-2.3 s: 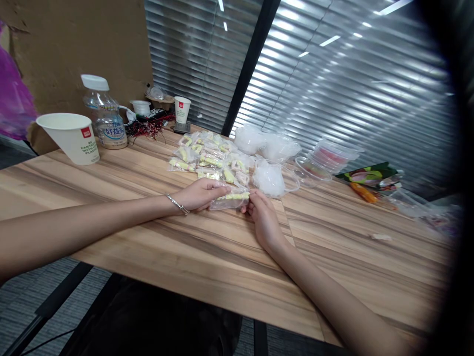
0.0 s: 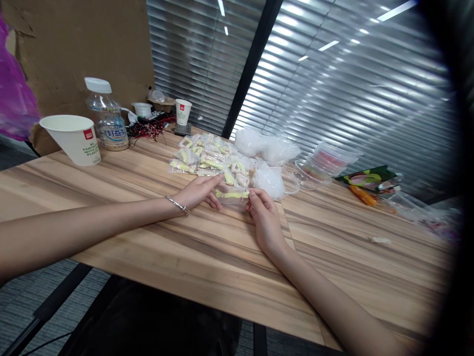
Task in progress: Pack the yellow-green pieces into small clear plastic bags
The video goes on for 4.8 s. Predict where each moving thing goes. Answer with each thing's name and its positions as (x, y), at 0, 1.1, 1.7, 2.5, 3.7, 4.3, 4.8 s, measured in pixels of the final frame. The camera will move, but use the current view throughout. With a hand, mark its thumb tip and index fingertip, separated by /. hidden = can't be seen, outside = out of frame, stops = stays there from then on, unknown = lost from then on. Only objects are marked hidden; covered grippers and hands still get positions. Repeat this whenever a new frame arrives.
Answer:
left hand: (226, 175)/(227, 189) (229, 183)/(226, 192) (228, 183)/(227, 191) (225, 185)/(228, 191) stops
right hand: (253, 193)/(247, 193) (250, 195)/(247, 196) (249, 196)/(247, 198) (248, 197)/(247, 195) stops

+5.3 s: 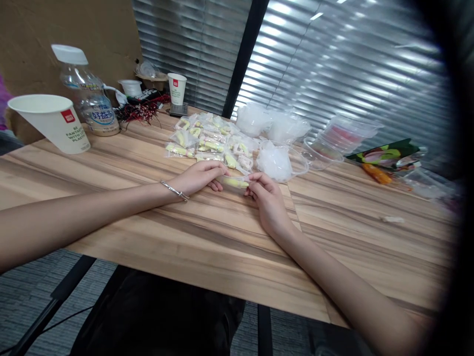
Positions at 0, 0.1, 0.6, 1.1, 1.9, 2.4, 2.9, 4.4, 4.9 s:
small clear plastic bag with yellow-green pieces: (235, 184) (235, 183) (233, 182) (239, 181) (234, 179) (235, 180) (236, 174) (235, 177) (235, 178)
small beige stick-shaped piece: (393, 220) (393, 220) (393, 220) (393, 220) (393, 220) (388, 186) (379, 121) (255, 176) hidden
right hand: (249, 182)/(248, 181) (249, 182)/(248, 181) (246, 183)/(245, 181) (250, 180)/(249, 178) (392, 161)/(393, 151) (367, 206)/(363, 204) (370, 142)/(385, 134) (268, 175)/(268, 168) (256, 180)/(264, 171)

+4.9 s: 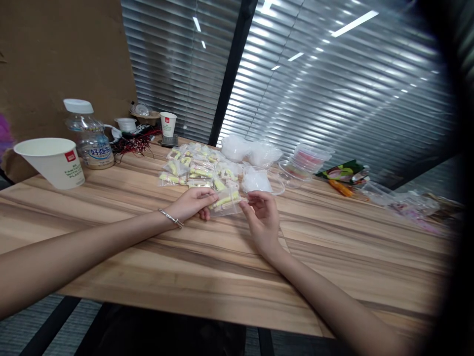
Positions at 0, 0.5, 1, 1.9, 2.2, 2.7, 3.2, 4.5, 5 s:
small clear plastic bag with yellow-green pieces: (225, 203) (221, 197) (221, 207) (212, 220) (212, 220) (214, 216) stops
right hand: (243, 204)/(249, 196) (238, 207)/(235, 190) (230, 211)/(232, 189) (228, 221)/(220, 205) (229, 219)/(220, 204) (230, 213)/(230, 195) (229, 214)/(226, 196) (227, 217)/(223, 201) (228, 215)/(226, 198)

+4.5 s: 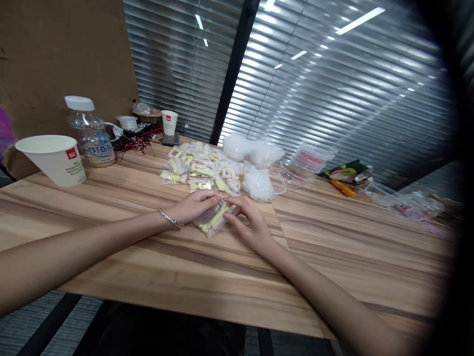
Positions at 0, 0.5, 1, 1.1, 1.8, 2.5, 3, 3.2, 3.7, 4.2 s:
small clear plastic bag with yellow-green pieces: (214, 219) (215, 216) (226, 205) (229, 202) stops
left hand: (223, 198)/(225, 205) (223, 198)/(227, 203) (224, 197)/(224, 204) (225, 197)/(222, 203) (220, 188)/(219, 196) (219, 186)/(219, 194) (217, 184)/(222, 198) (219, 186)/(223, 198) (224, 197)/(224, 196) (224, 194)/(222, 200)
right hand: (228, 216)/(224, 200) (229, 214)/(227, 197) (239, 205)/(241, 192) (241, 205)/(244, 191) (241, 205)/(244, 192) (240, 207)/(243, 193) (241, 207)/(238, 200) (242, 207)/(238, 201) (242, 207)/(239, 199) (242, 206)/(240, 197)

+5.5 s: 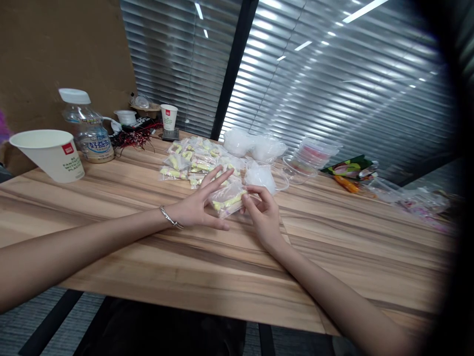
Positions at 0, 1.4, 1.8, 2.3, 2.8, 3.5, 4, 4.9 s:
small clear plastic bag with yellow-green pieces: (229, 201) (228, 186) (224, 186) (226, 179) (217, 179) (216, 174) (222, 180) (219, 178)
left hand: (228, 228)/(234, 173) (218, 186)/(217, 161) (216, 182)/(215, 169) (215, 174)/(216, 175) (215, 176)/(209, 160) (207, 177)/(214, 170) (209, 178)/(211, 175) (206, 171)/(207, 168)
right hand: (245, 197)/(245, 190) (246, 194)/(248, 187) (236, 203)/(241, 174) (232, 184)/(227, 189) (227, 174)/(225, 186) (220, 188)/(221, 170) (235, 175)/(234, 191) (227, 185)/(229, 170)

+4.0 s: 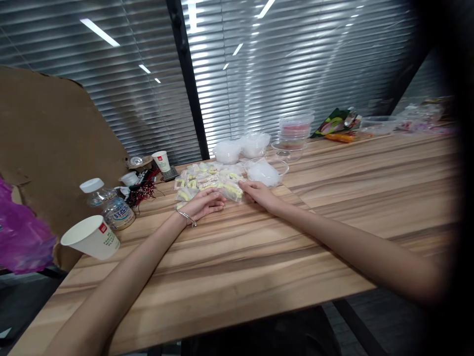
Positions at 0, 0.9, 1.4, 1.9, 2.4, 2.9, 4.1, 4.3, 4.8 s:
left hand: (220, 196)/(220, 193) (215, 192)/(214, 188) (214, 190)/(213, 186) (213, 188)/(215, 186) (211, 186)/(218, 185) (210, 184)/(218, 186) (214, 187)/(214, 189) (214, 187)/(214, 189) (213, 187)/(218, 186)
right hand: (240, 183)/(247, 196) (238, 194)/(233, 181) (237, 201)/(231, 178) (236, 200)/(227, 185) (234, 196)/(227, 192) (234, 195)/(232, 198) (236, 191)/(236, 205) stops

